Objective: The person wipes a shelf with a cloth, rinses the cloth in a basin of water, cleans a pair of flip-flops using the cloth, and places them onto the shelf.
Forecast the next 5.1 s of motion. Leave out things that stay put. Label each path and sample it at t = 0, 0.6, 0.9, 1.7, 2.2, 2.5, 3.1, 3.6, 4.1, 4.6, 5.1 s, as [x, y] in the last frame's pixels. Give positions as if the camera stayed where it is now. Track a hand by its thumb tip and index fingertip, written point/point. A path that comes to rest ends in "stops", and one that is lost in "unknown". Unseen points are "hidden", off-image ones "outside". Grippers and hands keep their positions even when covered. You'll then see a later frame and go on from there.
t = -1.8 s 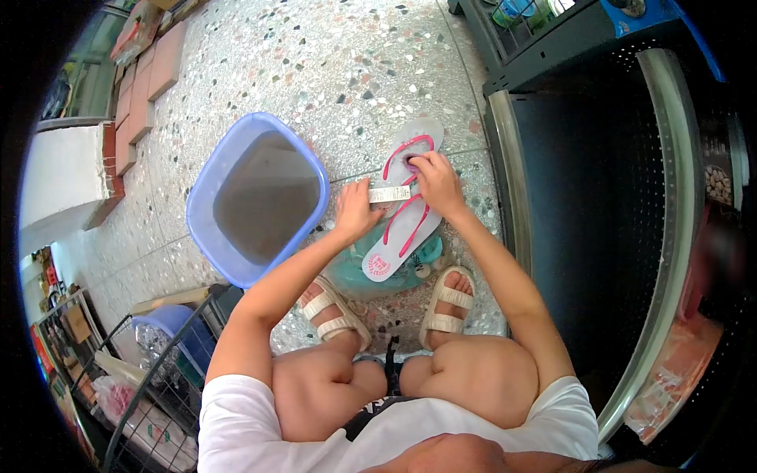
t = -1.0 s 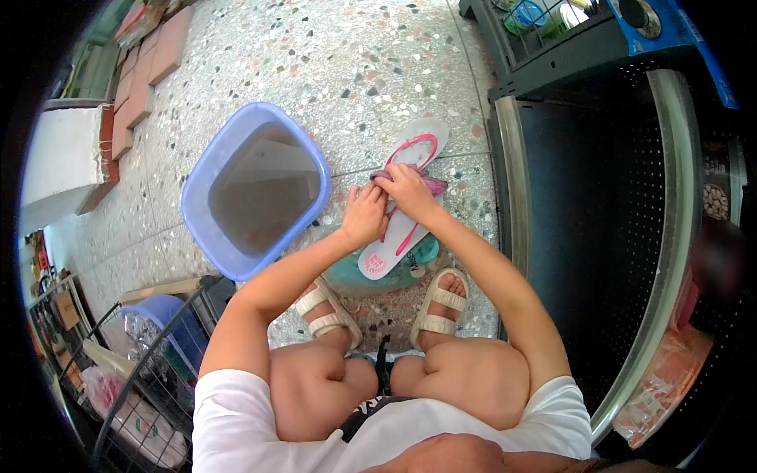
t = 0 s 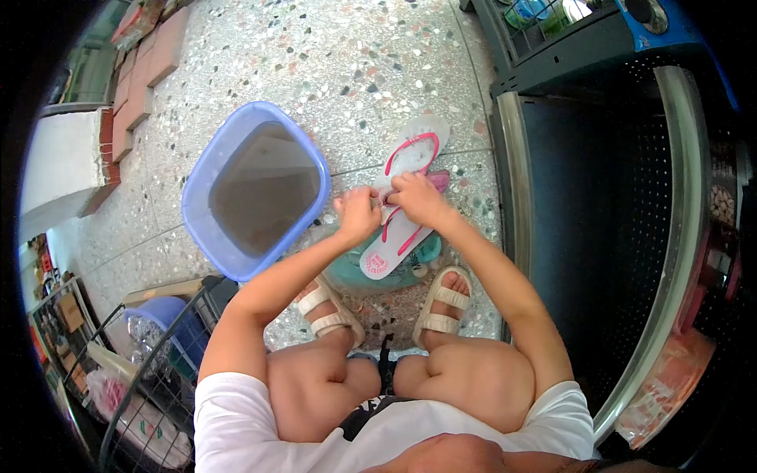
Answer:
purple cloth: [423, 186] [402, 181] [409, 143] [408, 189] [410, 186] [409, 165] [405, 174] [414, 175] [413, 171] [392, 150] [393, 175]
white flip-flop with pink straps: [410, 160] [408, 163] [408, 153] [424, 166] [427, 168] stops
left hand: [379, 210]/[374, 196] [384, 221]/[363, 201] [383, 214]/[362, 194] [373, 194]/[366, 184] [382, 193]/[374, 168] [383, 192]/[374, 169] [383, 191]/[371, 167] [381, 191]/[360, 165] [380, 190]/[360, 163] [380, 183]/[357, 158] [380, 180]/[374, 156]
right hand: [399, 202]/[394, 200] [408, 188]/[399, 183] [412, 156]/[405, 132] [399, 198]/[390, 190] [397, 194]/[387, 189] [413, 175]/[407, 167] [387, 173]/[383, 166] [385, 178]/[382, 173] [382, 176]/[382, 173] [387, 158]/[385, 153] [393, 183]/[389, 178]

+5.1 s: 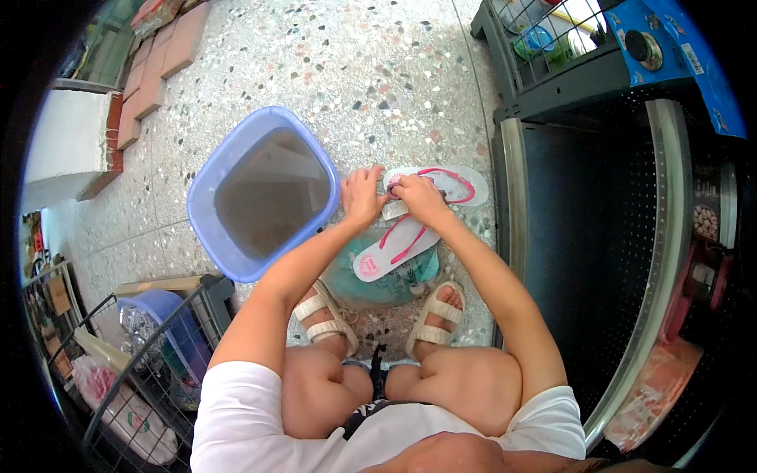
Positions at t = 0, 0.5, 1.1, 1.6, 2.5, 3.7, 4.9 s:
purple cloth: [399, 189] [418, 190] [412, 180] [425, 228] [390, 185] [403, 211] [436, 185]
left hand: [386, 194]/[382, 170] [380, 186]/[381, 178] [396, 192]/[392, 186] [425, 227]/[417, 231] [382, 219]/[388, 197] [376, 226]/[389, 208] [386, 227]/[391, 207]
right hand: [398, 197]/[395, 192] [420, 196]/[413, 194] [416, 186]/[412, 174] [444, 210]/[461, 201] [392, 191]/[392, 182] [411, 213]/[407, 205] [431, 193]/[433, 193]

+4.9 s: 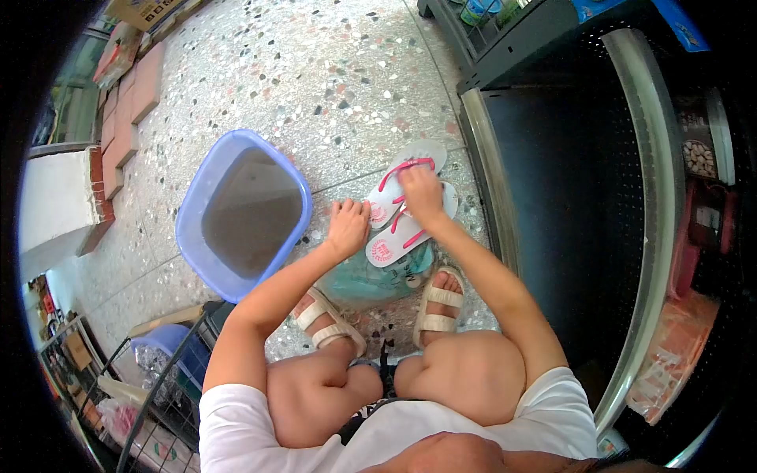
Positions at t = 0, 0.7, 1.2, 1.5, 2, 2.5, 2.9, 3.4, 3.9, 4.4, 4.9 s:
purple cloth: [408, 173] [402, 175] [387, 195] [420, 160] [411, 174] [417, 148] [405, 185] [413, 187] [412, 162] stops
white flip-flop with pink straps: [403, 181] [404, 179] [405, 169] [403, 170] [398, 165] [398, 165] [399, 166] [401, 170] [400, 163] stops
left hand: [367, 224]/[368, 203] [372, 226]/[367, 206] [377, 216]/[372, 207] [378, 217]/[372, 207] [381, 216]/[375, 208] [380, 216]/[374, 208] [378, 213]/[373, 206] [380, 218]/[372, 207] stops
right hand: [405, 182]/[406, 182] [397, 183]/[394, 181] [394, 193]/[394, 193] [429, 164]/[429, 157] [408, 178]/[406, 171] [420, 157]/[420, 152] [403, 188]/[409, 186] [416, 189]/[416, 184] [410, 165]/[413, 160] [415, 162]/[418, 162] [414, 166]/[418, 164]

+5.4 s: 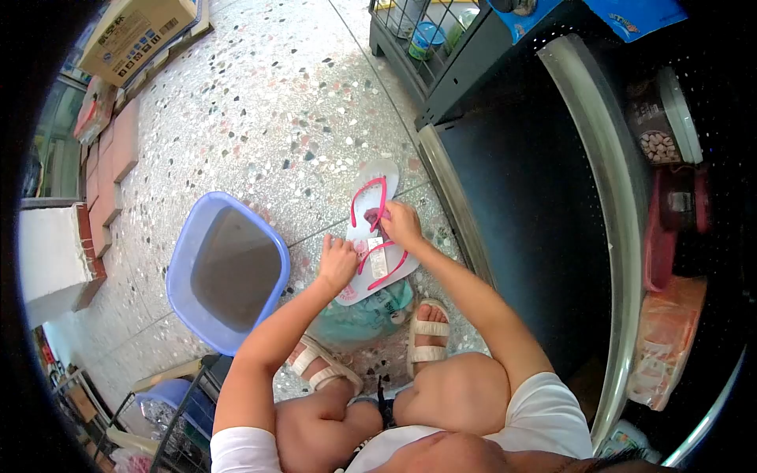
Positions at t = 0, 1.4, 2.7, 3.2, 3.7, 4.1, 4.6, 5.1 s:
purple cloth: [376, 216] [350, 202] [358, 162] [356, 157] [367, 154] [359, 188] [359, 185] [356, 194]
white flip-flop with pink straps: [371, 208] [368, 199] stops
left hand: [356, 261]/[349, 252] [366, 241]/[364, 216] stops
right hand: [383, 215]/[385, 208] [356, 207]/[350, 203] [365, 166]/[363, 167] [362, 158]/[360, 160] [375, 162]/[374, 160] [367, 190]/[367, 191] [368, 186]/[366, 186] [363, 198]/[360, 198]

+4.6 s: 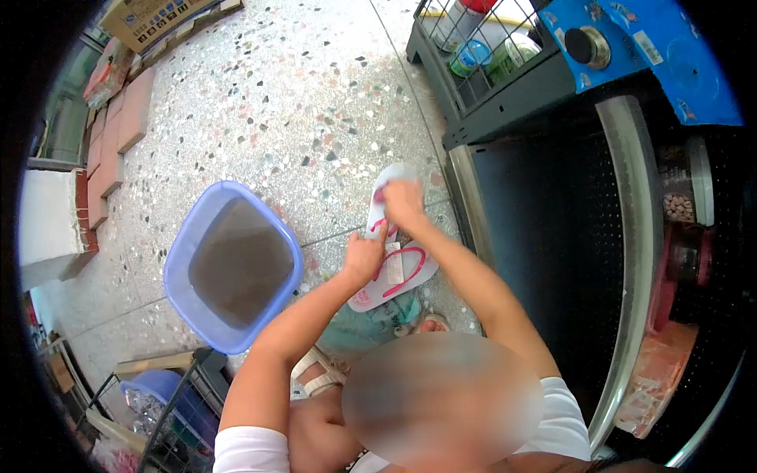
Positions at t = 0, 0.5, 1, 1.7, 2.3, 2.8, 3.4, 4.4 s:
purple cloth: [381, 194] [377, 203] [379, 203] [382, 185] [378, 177] [384, 164] [393, 177] [419, 203]
left hand: [379, 249]/[384, 219] [379, 248]/[384, 221] [381, 249]/[387, 221] [381, 252]/[386, 221] [379, 250]/[383, 221] [380, 249]/[385, 219] [380, 247]/[386, 217] [391, 225]/[381, 203]
right hand: [390, 197]/[387, 196] [384, 208]/[380, 207] [384, 208]/[381, 209] [388, 192]/[381, 192] [387, 179]/[385, 180] [389, 171]/[388, 174] [402, 183]/[398, 183] [427, 201]/[432, 185]

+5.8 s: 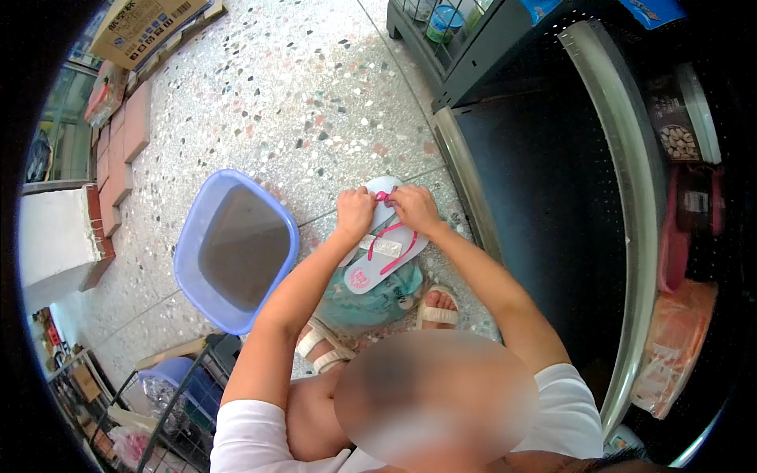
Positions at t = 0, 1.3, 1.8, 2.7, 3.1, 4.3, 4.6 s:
purple cloth: [392, 197] [399, 186] [402, 186] [394, 200] [386, 208] [306, 212] [267, 215]
white flip-flop with pink straps: [371, 210] [372, 209] [372, 209] [367, 218] [364, 219] [347, 236] [347, 236]
left hand: [375, 201]/[370, 203] [377, 204]/[369, 202] [377, 203]/[368, 202] [375, 210]/[370, 197] [350, 257]/[344, 218] [299, 212]/[298, 205] [260, 214]/[261, 208]
right hand: [396, 204]/[393, 204] [402, 190]/[399, 191] [405, 191]/[404, 191] [390, 203]/[393, 202] [382, 208]/[385, 209] [351, 212]/[339, 192] [384, 228]/[380, 225]

